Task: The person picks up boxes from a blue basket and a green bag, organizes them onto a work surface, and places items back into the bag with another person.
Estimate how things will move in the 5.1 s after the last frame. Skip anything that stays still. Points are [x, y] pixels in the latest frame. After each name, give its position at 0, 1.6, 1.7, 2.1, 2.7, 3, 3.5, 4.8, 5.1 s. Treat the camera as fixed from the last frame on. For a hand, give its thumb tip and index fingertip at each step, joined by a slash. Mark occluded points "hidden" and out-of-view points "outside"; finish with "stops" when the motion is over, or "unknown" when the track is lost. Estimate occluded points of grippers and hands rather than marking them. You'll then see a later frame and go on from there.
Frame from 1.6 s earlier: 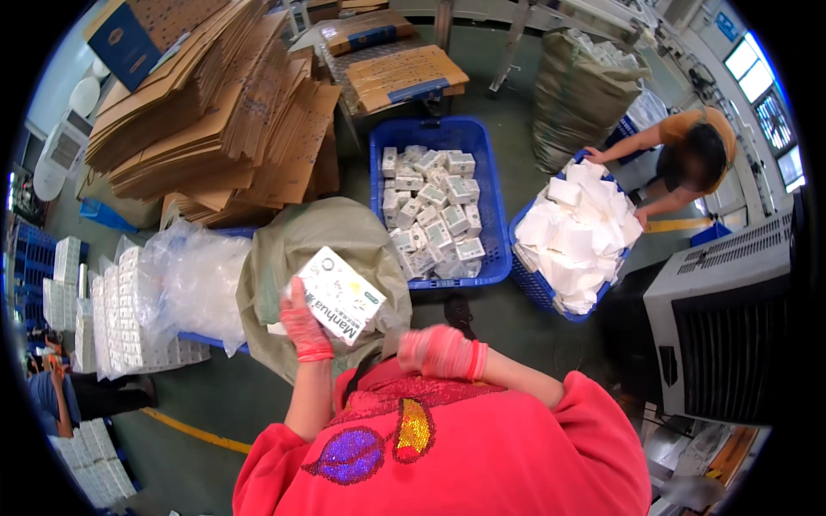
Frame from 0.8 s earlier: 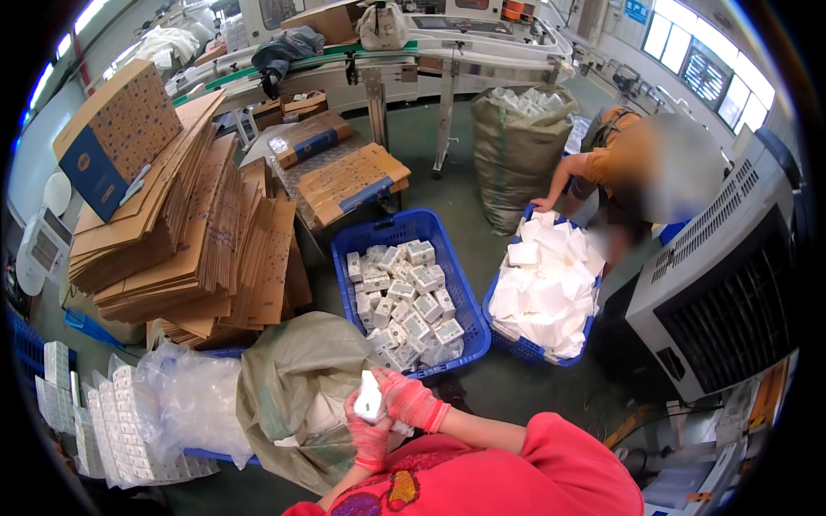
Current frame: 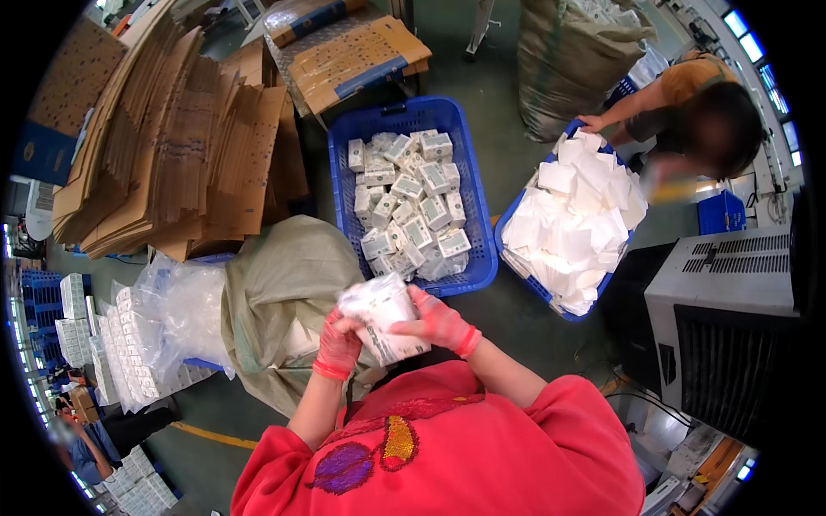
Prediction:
white tissue pack: [386, 319] [296, 363] [302, 355] [315, 362] hidden hidden hidden hidden hidden
green woven sack: [292, 310] [322, 315] [323, 314] [315, 336] [338, 367] [320, 377] [331, 372] [326, 321] [337, 347]
left hand: [354, 316]/[365, 291] [306, 393]/[282, 404] [309, 393]/[290, 401] [282, 410]/[289, 404] [276, 453]/[290, 446] [325, 479]/[332, 484] [304, 394]/[299, 378] [226, 299]/[235, 293] [216, 341]/[224, 330]
right hand: [392, 325]/[392, 297] [313, 357]/[313, 341] [322, 349]/[326, 333] [396, 364]/[430, 353] [421, 381]/[412, 379] [376, 359]/[365, 352] [474, 331]/[484, 320] [405, 369]/[408, 366] [397, 430]/[390, 423]

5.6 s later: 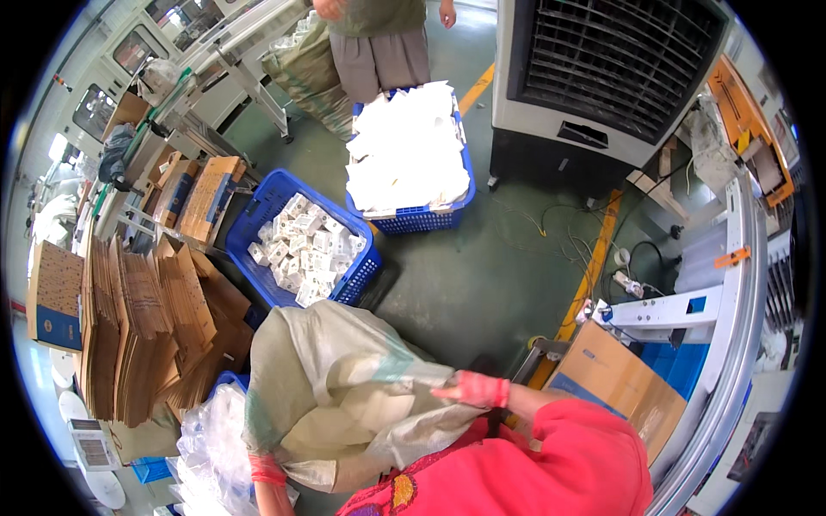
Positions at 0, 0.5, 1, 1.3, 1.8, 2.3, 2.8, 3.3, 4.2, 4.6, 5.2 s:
green woven sack: [348, 393] [424, 344] [427, 266] [438, 248] [483, 242] [449, 217] [444, 217] [437, 208] [419, 202] [446, 240] [440, 218]
left hand: [258, 422]/[263, 413] [262, 404]/[271, 389] [284, 323]/[293, 309] [277, 334]/[287, 322] [349, 231]/[353, 247] [281, 293]/[284, 286] [383, 307]/[372, 307] [418, 343]/[419, 327] [399, 291]/[393, 294] [402, 301]/[404, 310] [373, 295]/[381, 285]
right hand: [441, 399]/[429, 394] [548, 259]/[539, 261] [539, 213]/[544, 213] [552, 224]/[553, 223] [546, 269]/[543, 266] [548, 154]/[540, 162] [541, 168]/[541, 187] [540, 159]/[536, 177] [509, 157]/[506, 174] [502, 159]/[495, 171] [480, 147]/[480, 170]

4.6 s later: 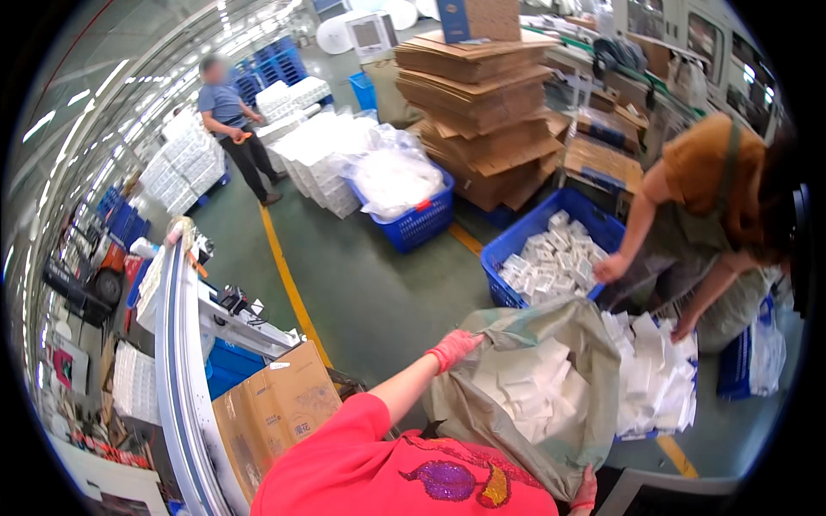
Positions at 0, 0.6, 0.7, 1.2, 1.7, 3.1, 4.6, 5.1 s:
green woven sack: [529, 393] [551, 392] [554, 394] [556, 390] [552, 391] [564, 390] [566, 378] [569, 377]
left hand: [484, 341]/[478, 342] [494, 317]/[503, 327] [499, 319]/[509, 328] [512, 309]/[520, 318] [513, 311]/[515, 309] [529, 308]/[530, 309] [502, 293]/[510, 294] [501, 294]/[507, 293]
right hand: [590, 465]/[583, 457] [611, 446]/[591, 443] [608, 448]/[587, 446] [612, 445]/[590, 442] [614, 446]/[594, 447] [627, 441]/[607, 439] [631, 452]/[621, 445] [622, 437]/[613, 432]

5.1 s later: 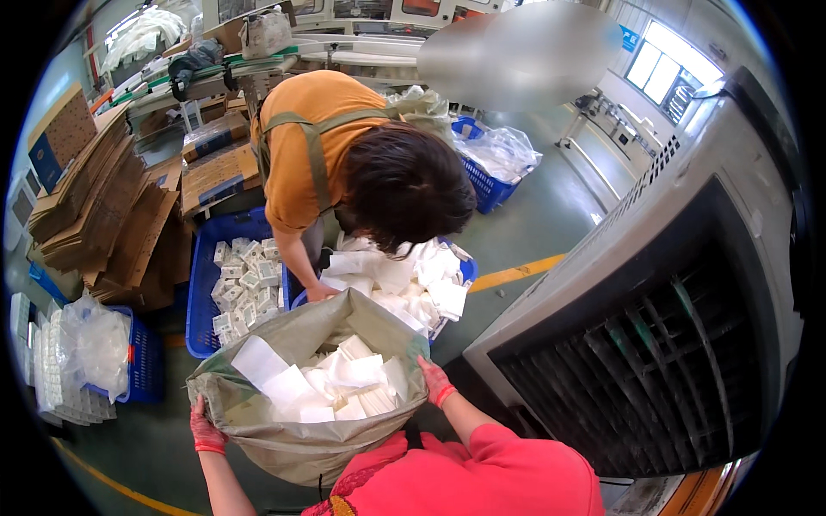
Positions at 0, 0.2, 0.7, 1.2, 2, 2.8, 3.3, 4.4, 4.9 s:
green woven sack: [312, 384] [313, 383] [317, 390] [320, 381] [324, 385] [328, 395] [309, 394] [320, 388] [312, 384]
left hand: [198, 396]/[205, 386] [202, 398]/[206, 388] [210, 395]/[212, 386] [213, 390]/[214, 385] [220, 376]/[216, 370] [221, 372]/[221, 369] [188, 403]/[190, 393] [213, 391]/[212, 373] [226, 395]/[228, 384]
right hand: [419, 356]/[410, 359] [415, 355]/[407, 358] [417, 349]/[408, 355] [422, 352]/[412, 357] [426, 354]/[415, 363] [438, 342]/[425, 346] [433, 354]/[424, 352] [426, 378]/[424, 378] [430, 356]/[420, 356]

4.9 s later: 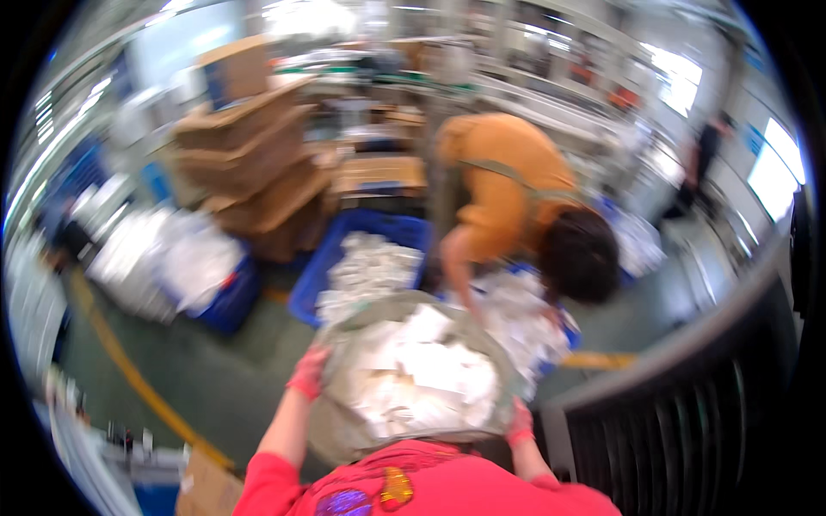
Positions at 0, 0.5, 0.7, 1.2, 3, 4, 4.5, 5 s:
green woven sack: [413, 377] [401, 380] [401, 379] [402, 382] [396, 385] [402, 388] [402, 389] [410, 384]
left hand: [332, 349]/[337, 342] [338, 336]/[344, 337] [334, 337]/[345, 343] [328, 334]/[342, 340] [297, 326]/[316, 326] [303, 332]/[321, 331] [303, 332]/[322, 332] unknown
right hand: [519, 397]/[510, 395] [516, 374]/[505, 375] [517, 373]/[505, 375] [520, 378]/[508, 380] [538, 399]/[521, 398] stops

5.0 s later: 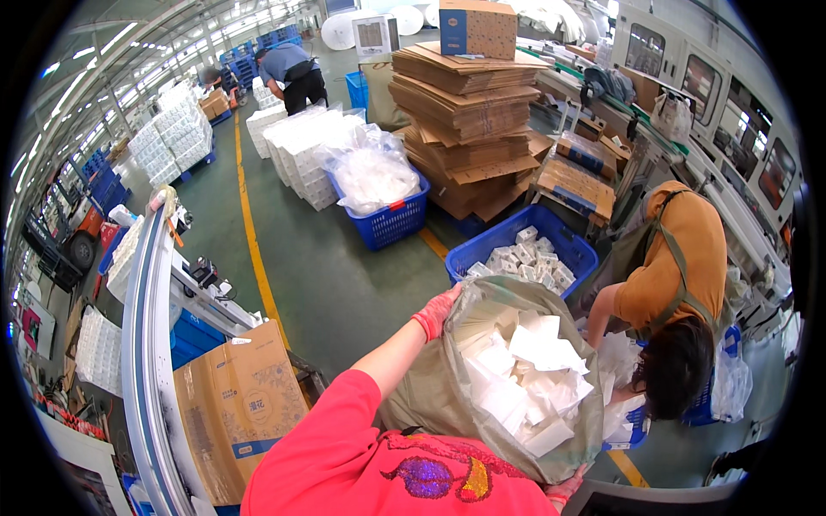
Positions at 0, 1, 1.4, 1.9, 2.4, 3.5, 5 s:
right hand: [587, 462]/[577, 455] [588, 464]/[577, 454] [588, 465]/[578, 456] [579, 471]/[572, 461] [572, 467]/[569, 458] [567, 450]/[569, 454] [603, 441]/[593, 433]

